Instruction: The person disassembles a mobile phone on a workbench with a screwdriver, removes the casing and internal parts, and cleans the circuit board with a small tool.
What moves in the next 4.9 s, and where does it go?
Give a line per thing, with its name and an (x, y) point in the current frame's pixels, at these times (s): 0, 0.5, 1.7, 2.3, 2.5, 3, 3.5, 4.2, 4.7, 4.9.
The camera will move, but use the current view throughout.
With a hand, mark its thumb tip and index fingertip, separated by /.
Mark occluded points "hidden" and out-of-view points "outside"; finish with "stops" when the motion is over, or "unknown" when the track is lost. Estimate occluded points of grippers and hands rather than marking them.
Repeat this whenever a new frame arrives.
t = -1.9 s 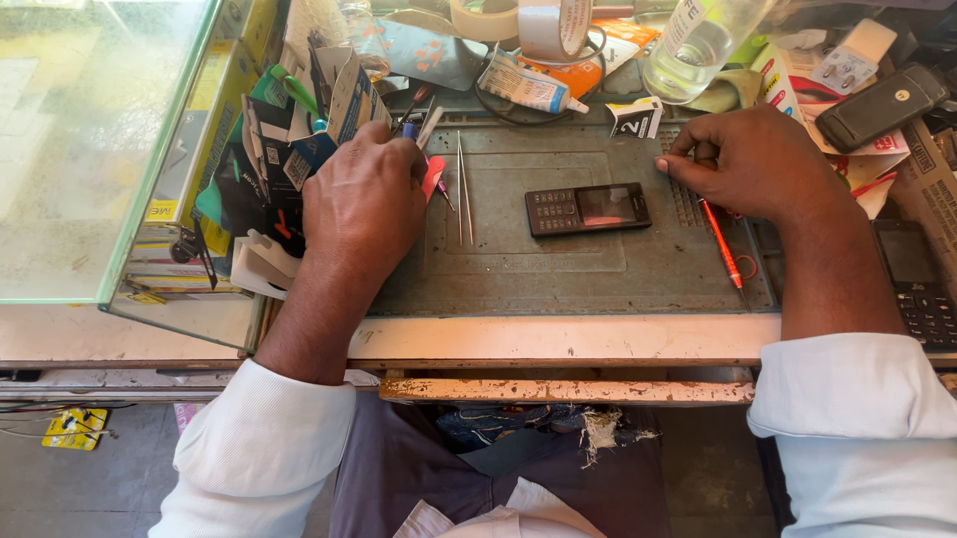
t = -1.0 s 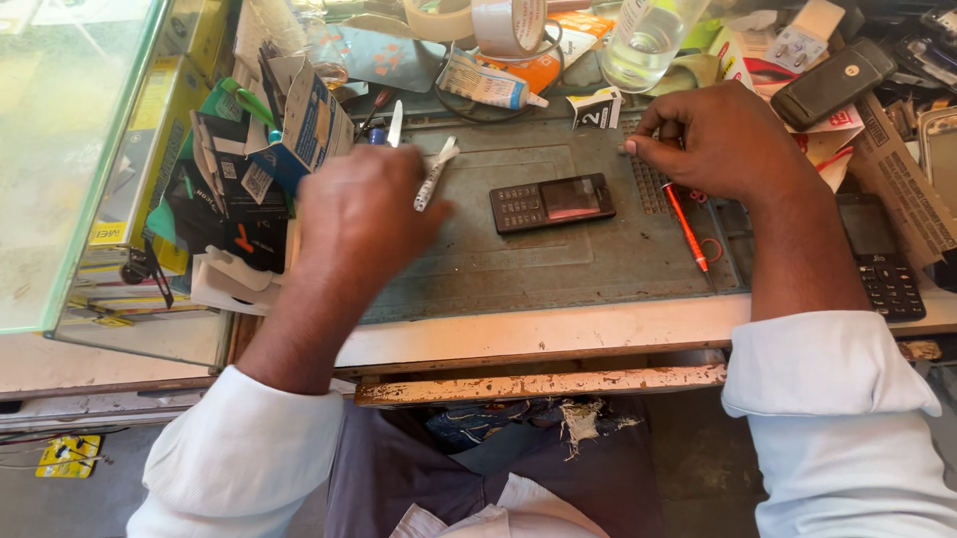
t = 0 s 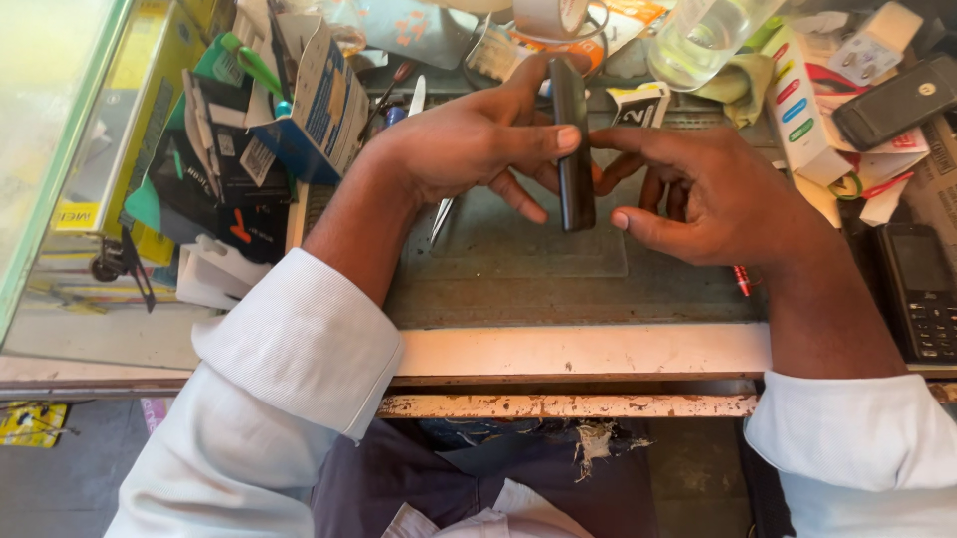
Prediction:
black keypad phone body: (571, 145) (584, 160) (554, 184) (538, 181) (536, 184) (555, 192) (558, 199) stops
black phone back cover: (583, 149) (592, 156) (606, 153) (638, 160) (636, 164) (639, 182) stops
black phone battery: hidden hidden hidden (545, 198) (542, 200) (561, 209) (568, 217) (654, 149) (649, 172) (647, 175)
left hand: (572, 143)/(573, 59) (602, 159)/(570, 58) (559, 196)/(591, 94) (534, 148)/(568, 105) (534, 147)/(565, 107) (558, 148)/(577, 114) (566, 151)/(586, 115) (554, 193)/(604, 76) (554, 199)/(610, 78) (551, 201)/(609, 81)
right hand: (621, 219)/(603, 134) (616, 235)/(589, 188) (617, 193)/(596, 169) (672, 176)/(673, 146) (671, 182)/(669, 149) (594, 196)/(576, 169) (576, 223)/(587, 178) (680, 138)/(676, 120) (658, 156)/(643, 140) (657, 157)/(641, 142)

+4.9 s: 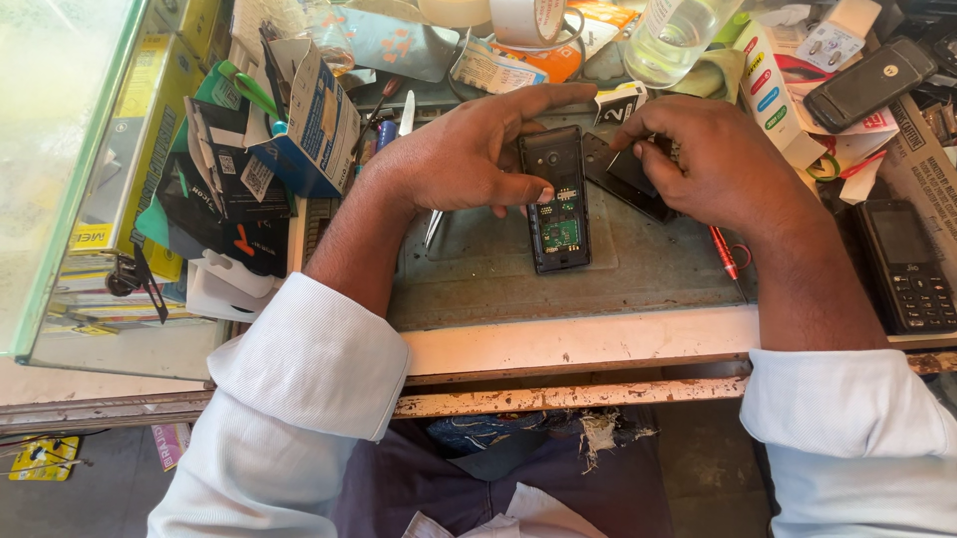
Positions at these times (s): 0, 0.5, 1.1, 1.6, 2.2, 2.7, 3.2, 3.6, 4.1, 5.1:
black keypad phone body: (556, 200) (557, 199) (564, 199) (564, 200) (544, 207) (562, 231) (564, 222) stops
red precision screwdriver: (724, 251) (724, 251) (724, 251) (724, 251) (724, 251) (730, 259) (707, 135) (626, 129) (614, 136) (618, 133)
left hand: (542, 202)/(591, 84) (545, 201)/(594, 86) (553, 202)/(602, 80) (563, 190)/(602, 104) (525, 248)/(537, 143) (545, 265)/(522, 191) (559, 268)/(561, 191) (551, 264)/(568, 190) (554, 264)/(574, 191) (551, 258)/(587, 189)
right hand: (643, 154)/(627, 140) (628, 168)/(623, 143) (630, 159)/(635, 132) (631, 161)/(629, 140) (676, 131)/(685, 125) (701, 224)/(708, 179) (764, 83)/(749, 76) (687, 95)/(671, 86) (636, 118)/(638, 103) (614, 147)/(608, 74)

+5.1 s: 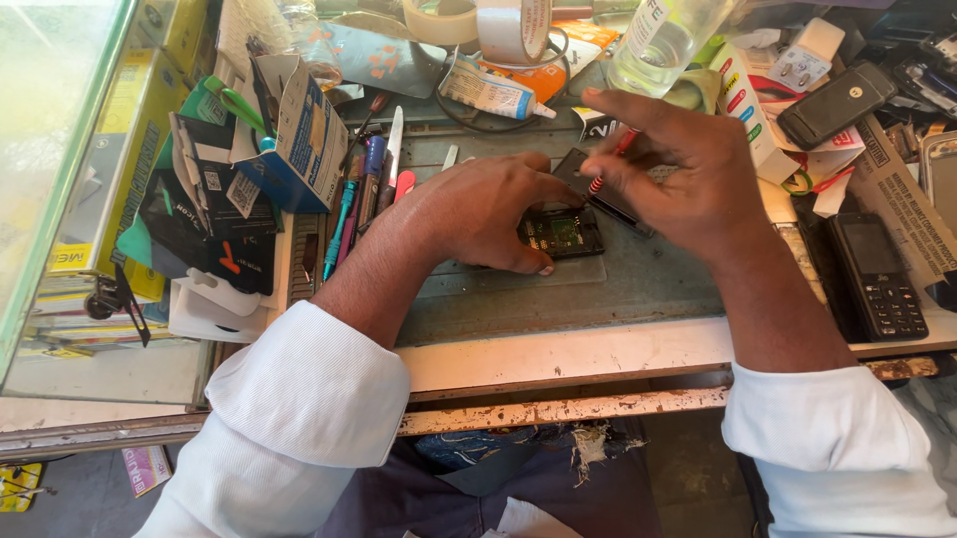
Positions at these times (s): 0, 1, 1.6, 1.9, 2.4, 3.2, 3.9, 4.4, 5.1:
red precision screwdriver: (613, 157) (603, 154) (605, 152) (606, 154) (609, 151) (613, 152) (616, 156) (652, 123) (633, 139)
left hand: (538, 270)/(571, 202) (537, 271)/(569, 201) (535, 271)/(569, 202) (535, 271)/(569, 204) (536, 270)/(572, 200) (539, 268)/(568, 203) (596, 230)/(573, 202) (567, 190)/(552, 178) (405, 120)/(388, 116)
right hand: (597, 162)/(591, 92) (586, 181)/(579, 102) (582, 186)/(574, 102) (588, 167)/(576, 95) (593, 172)/(583, 83) (590, 177)/(590, 99) (609, 173)/(598, 107) (646, 136)/(663, 69) (615, 151)/(621, 86)

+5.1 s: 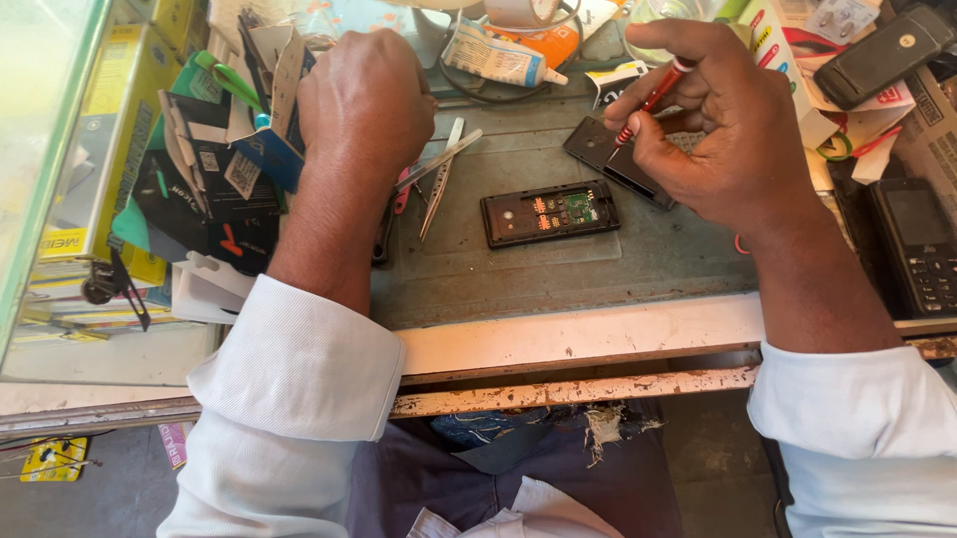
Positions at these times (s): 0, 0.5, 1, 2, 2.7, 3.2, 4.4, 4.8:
black keypad phone body: (549, 214) (549, 214) (549, 214) (578, 209) (583, 206) (581, 204) (564, 228) (567, 227)
red precision screwdriver: (650, 102) (646, 104) (629, 149) (639, 175) (652, 168) (654, 163) (670, 163) (674, 159)
left hand: (414, 95)/(396, 91) (482, 150)/(444, 121) (419, 135)/(423, 114) (608, 238)/(605, 181) (610, 233)/(601, 198) (613, 232)/(603, 204) (628, 229)/(632, 207) (629, 228)/(631, 210)
right hand: (633, 119)/(640, 46) (626, 126)/(638, 41) (616, 175)/(600, 92) (650, 179)/(612, 125) (670, 180)/(625, 107) (655, 179)/(615, 115) (683, 163)/(643, 103) (677, 161)/(653, 94)

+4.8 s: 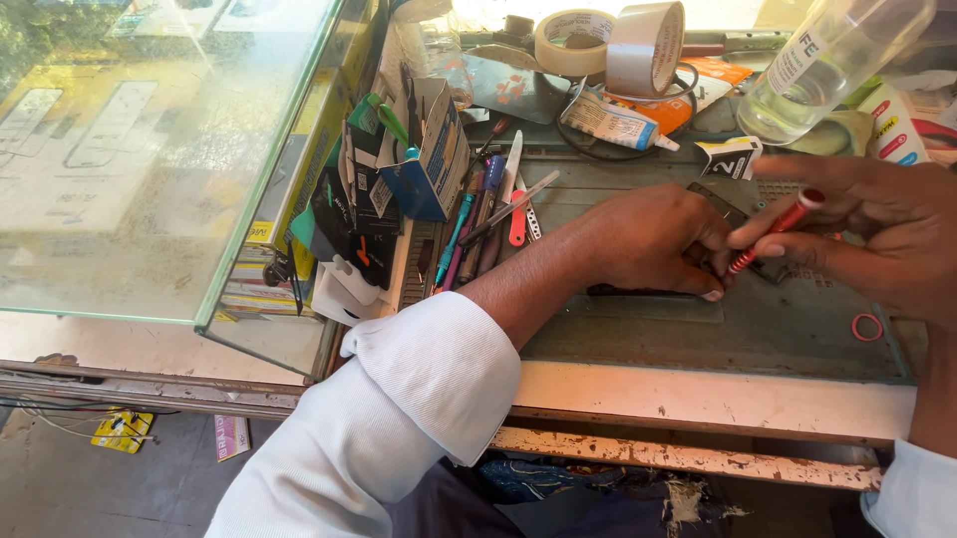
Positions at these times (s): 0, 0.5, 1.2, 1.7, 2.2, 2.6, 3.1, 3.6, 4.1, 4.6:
left hand: (712, 300)/(716, 281) (706, 299)/(706, 270) (712, 296)/(716, 274) (713, 298)/(723, 280) (712, 300)/(720, 277) (708, 294)/(705, 255) (715, 299)/(722, 279) (716, 300)/(725, 278) (714, 297)/(714, 264) (714, 300)/(726, 267)
right hand: (773, 238)/(753, 171) (779, 252)/(742, 185) (783, 249)/(738, 185) (764, 242)/(737, 159) (774, 232)/(745, 159) (784, 236)/(747, 177) (783, 237)/(746, 178) (770, 240)/(745, 168) (775, 253)/(744, 186) (776, 233)/(761, 162)

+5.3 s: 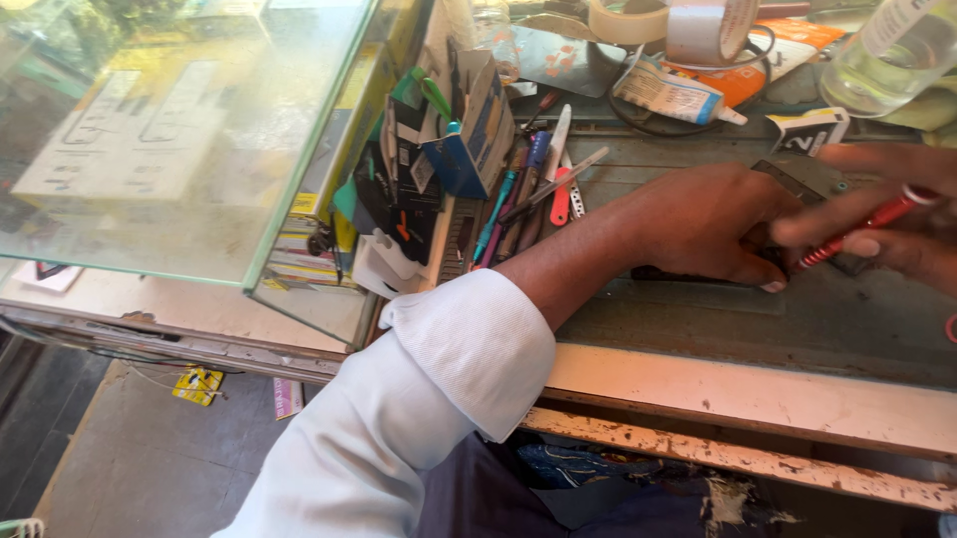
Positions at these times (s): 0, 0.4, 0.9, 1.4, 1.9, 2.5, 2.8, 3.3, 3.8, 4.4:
red precision screwdriver: (854, 230) (828, 230) (825, 225) (865, 182) (886, 160) (794, 217) (786, 223) (775, 211) (778, 219) (777, 235)
left hand: (771, 288)/(782, 255) (749, 292)/(752, 258) (750, 295)/(759, 258) (731, 271)/(737, 245) (746, 203)/(724, 190) (664, 155)/(669, 148) (675, 172)/(674, 164) (573, 47)/(563, 58) (531, 106)/(538, 95) (702, 293)/(691, 256)
right hand: (848, 231)/(811, 153) (848, 248)/(792, 170) (830, 258)/(788, 171) (842, 203)/(868, 119) (852, 173)/(922, 83) (771, 247)/(773, 171) (761, 250)/(765, 171) (771, 237)/(760, 133) (762, 254)/(751, 156) (769, 271)/(757, 179)

